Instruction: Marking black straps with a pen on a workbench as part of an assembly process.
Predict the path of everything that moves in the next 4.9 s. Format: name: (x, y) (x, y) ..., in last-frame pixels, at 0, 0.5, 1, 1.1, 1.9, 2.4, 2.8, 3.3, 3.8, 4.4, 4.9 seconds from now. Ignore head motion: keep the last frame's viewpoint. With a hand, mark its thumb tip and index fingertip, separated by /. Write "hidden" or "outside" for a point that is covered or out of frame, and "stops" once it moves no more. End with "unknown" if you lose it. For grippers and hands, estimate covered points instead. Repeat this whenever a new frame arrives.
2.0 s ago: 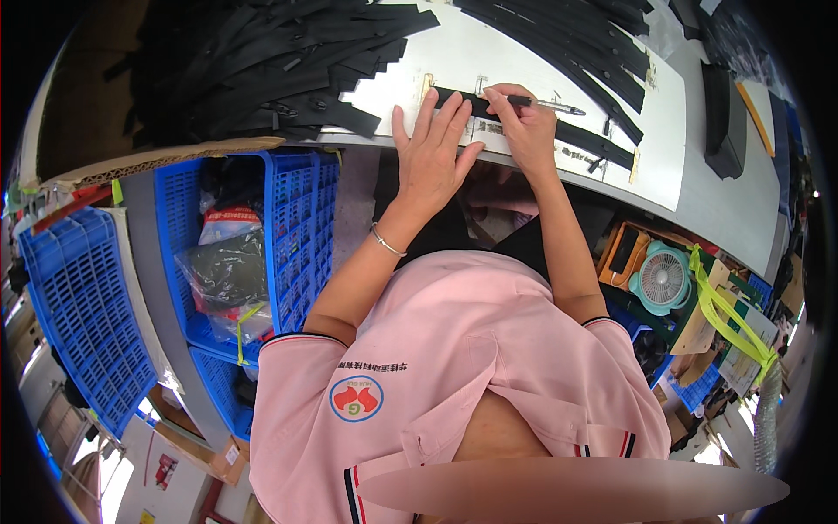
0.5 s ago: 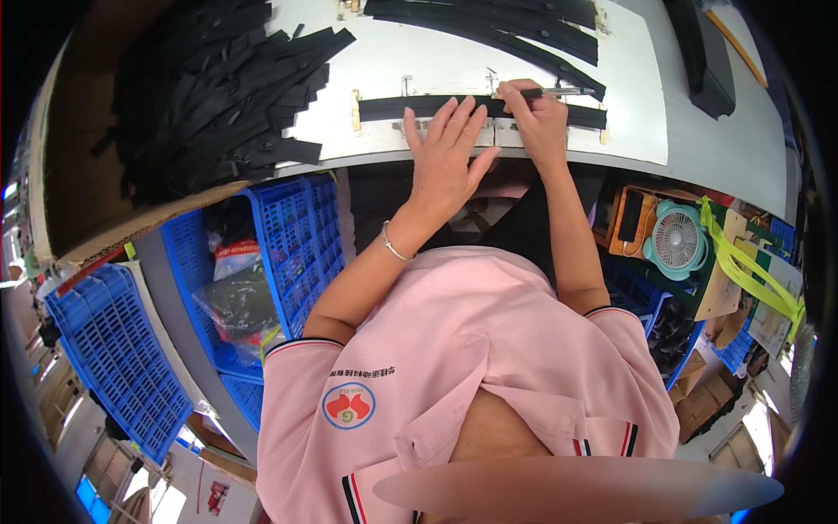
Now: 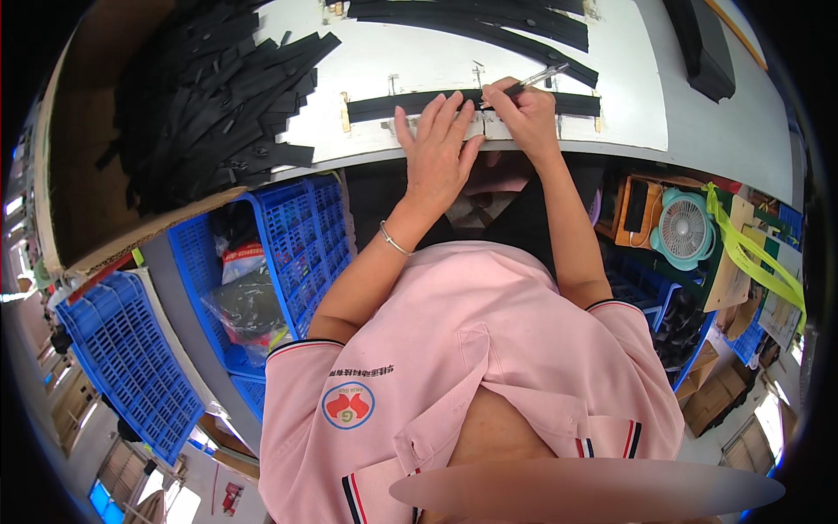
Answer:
pen with black grip: (529, 83) (558, 90) (607, 97) (607, 96) (591, 96) (595, 101) (609, 108) (624, 112) (590, 103) (553, 122) (470, 66)
black strap: (474, 100) (472, 99) (469, 100) (466, 101) (459, 101) (461, 99) (478, 100) (476, 42) (474, 42) (611, 68) (533, 20)
black strap: hidden hidden hidden hidden hidden hidden hidden hidden (256, 110) (399, 103) (435, 105)
left hand: (478, 140)/(470, 107) (474, 141)/(468, 108) (498, 140)/(485, 106) (530, 136)/(518, 99) (542, 109)/(541, 99) (543, 110)/(542, 99) (538, 121)/(542, 95) (511, 58)/(507, 32) (323, 74)/(313, 69) (476, 105)/(479, 87) (503, 122)/(512, 100)
right hand: (486, 89)/(486, 94) (513, 95)/(508, 98) (571, 86)/(564, 91) (572, 86)/(563, 89) (557, 86)/(553, 88) (560, 95)/(556, 99) (572, 100)/(567, 106) (588, 92)/(581, 92) (566, 81)/(566, 62) (548, 100)/(544, 75) (456, 53)/(453, 32)

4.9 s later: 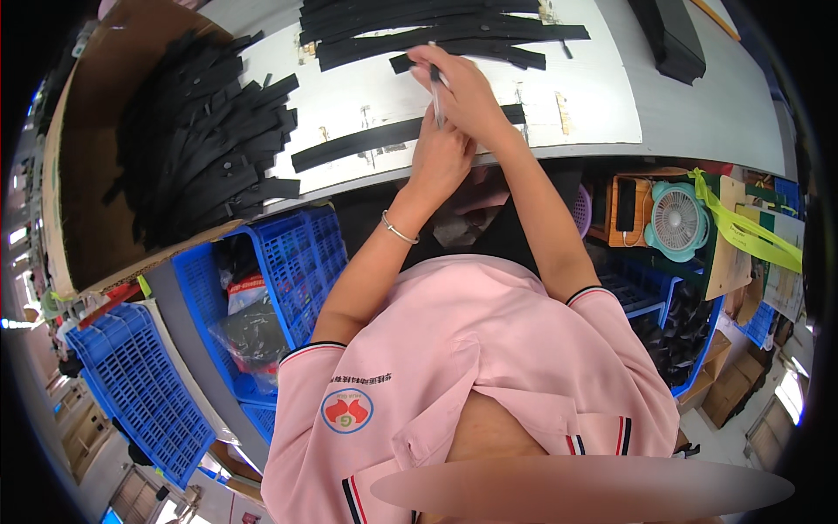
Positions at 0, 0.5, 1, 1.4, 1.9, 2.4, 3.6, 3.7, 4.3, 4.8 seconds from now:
pen with black grip: (436, 89) (544, 158) (552, 159) (456, 102) (424, 101) (419, 105) (496, 99) (495, 100) (561, 102) (569, 98)
black strap: (409, 130) (438, 116) (441, 119) (440, 118) (436, 120) (433, 122) (438, 120) stops
left hand: (475, 139)/(481, 116) (472, 144)/(468, 110) (386, 164)/(361, 132) (392, 162)/(362, 133) unknown
right hand: (421, 78)/(418, 59) (534, 135)/(542, 110) (545, 133)/(548, 111) (411, 103)/(404, 101) (383, 115)/(390, 119) (383, 126)/(391, 132) (458, 102)/(457, 107) (457, 107)/(457, 113) (522, 99)/(513, 106) (535, 94)/(528, 99)

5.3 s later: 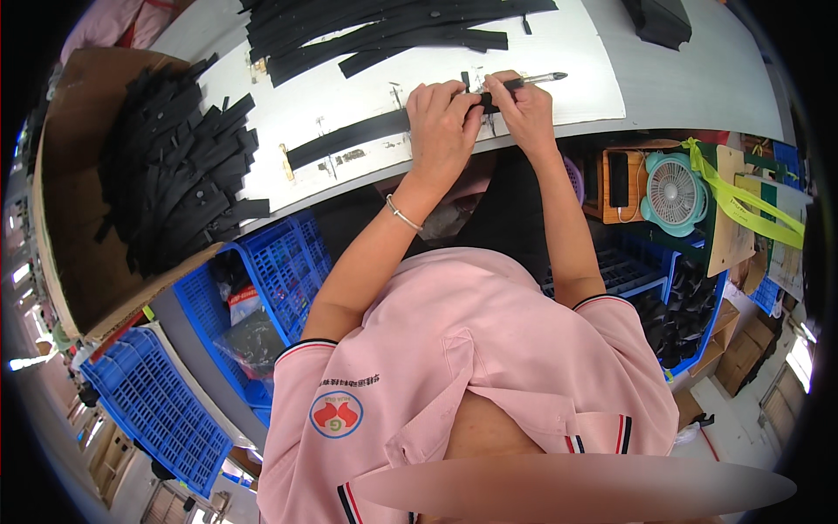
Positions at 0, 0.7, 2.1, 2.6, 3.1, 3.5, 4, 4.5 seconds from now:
pen with black grip: (524, 81) (544, 85) (317, 194) (456, 122) (493, 155) (532, 152) (399, 97) (373, 104)
black strap: (403, 119) (409, 120) (367, 63) stops
black strap: hidden hidden (214, 224) (337, 137) (373, 128) (408, 115) (401, 117) (397, 120)
left hand: (477, 111)/(475, 100) (469, 128)/(465, 110) (304, 522)/outside (386, 164)/(357, 128) (413, 168)/(380, 126) (365, 171)/(333, 138) (368, 170)/(329, 140) (370, 168)/(326, 140)
right hand: (490, 81)/(489, 86) (505, 88)/(499, 95) (287, 186)/(278, 178) (449, 107)/(442, 92) (478, 132)/(482, 108) (524, 116)/(522, 103) (355, 113)/(353, 111) (337, 125)/(346, 124)

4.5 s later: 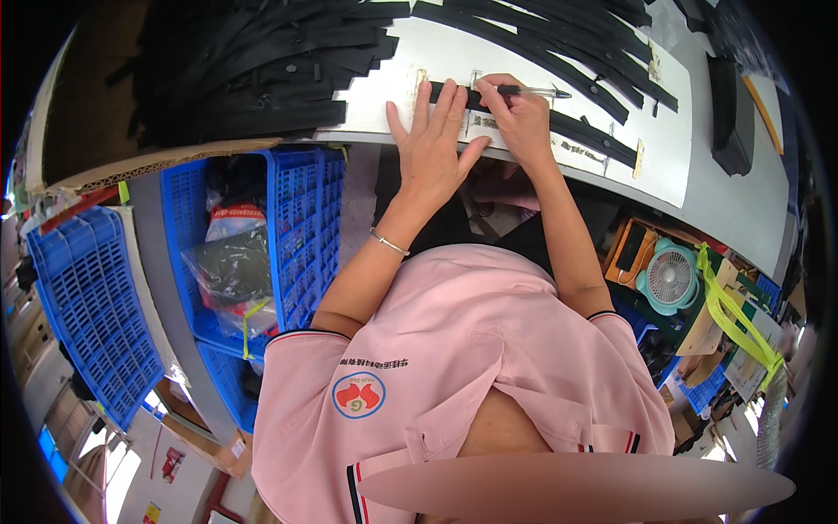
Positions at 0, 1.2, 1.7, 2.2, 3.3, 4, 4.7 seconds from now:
pen with black grip: (524, 90) (597, 119) (593, 119) (574, 114) (631, 144) (638, 150) (652, 159)
black strap: (538, 117) (544, 117) (541, 117) (543, 117) (541, 118) (535, 114) (549, 62)
left hand: (483, 142)/(461, 93) (487, 142)/(466, 93) (531, 156)/(529, 117) (527, 154)/(529, 116) (592, 146)/(595, 135) (583, 146)/(596, 133) (428, 58)/(441, 29)
right hand: (481, 86)/(482, 90) (560, 103)/(557, 106) (558, 106)/(552, 109) (551, 114)/(549, 119) (611, 127)/(605, 131) (612, 139)/(605, 146) (627, 136)/(618, 134)

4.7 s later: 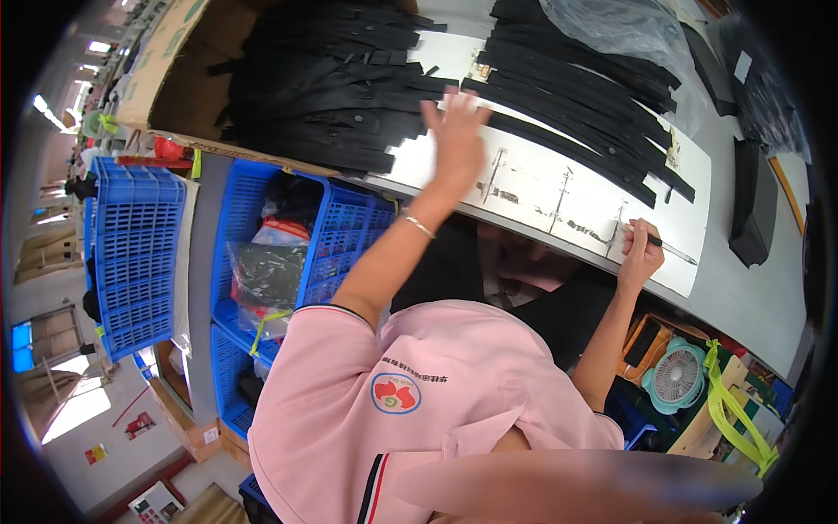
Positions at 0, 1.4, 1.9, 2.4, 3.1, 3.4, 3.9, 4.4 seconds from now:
pen with black grip: (661, 245) (624, 283) (626, 280) (625, 274) (548, 172) (547, 172) (541, 175) (607, 201)
left hand: (470, 133)/(484, 109) (541, 218)/(549, 198) (496, 209)/(495, 175) (497, 205)/(491, 165) stops
right hand: (640, 222)/(631, 220) (629, 256)/(638, 241) (632, 252)/(641, 237) (624, 233)/(632, 217) (511, 161)/(511, 165) (512, 163)/(512, 169) (509, 174)/(509, 182) (579, 185)/(574, 190)

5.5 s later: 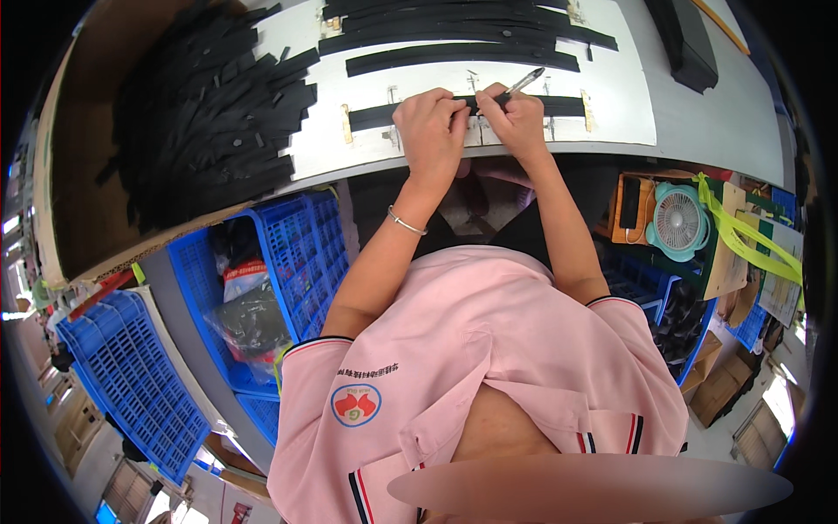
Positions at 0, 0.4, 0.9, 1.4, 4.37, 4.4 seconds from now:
pen with black grip: (511, 92) (598, 99) (583, 95) (579, 93) (573, 141) (568, 143)
left hand: (465, 112)/(462, 106) (460, 114)/(456, 109) (531, 112)/(531, 105) (531, 110)/(532, 104) (283, 315)/(226, 282) (367, 209)/(326, 154)
right hand: (480, 95)/(482, 103) (559, 88)/(550, 94) (552, 86)/(547, 94) (551, 91)/(546, 98) (561, 105)/(562, 95) (557, 110)/(559, 97)

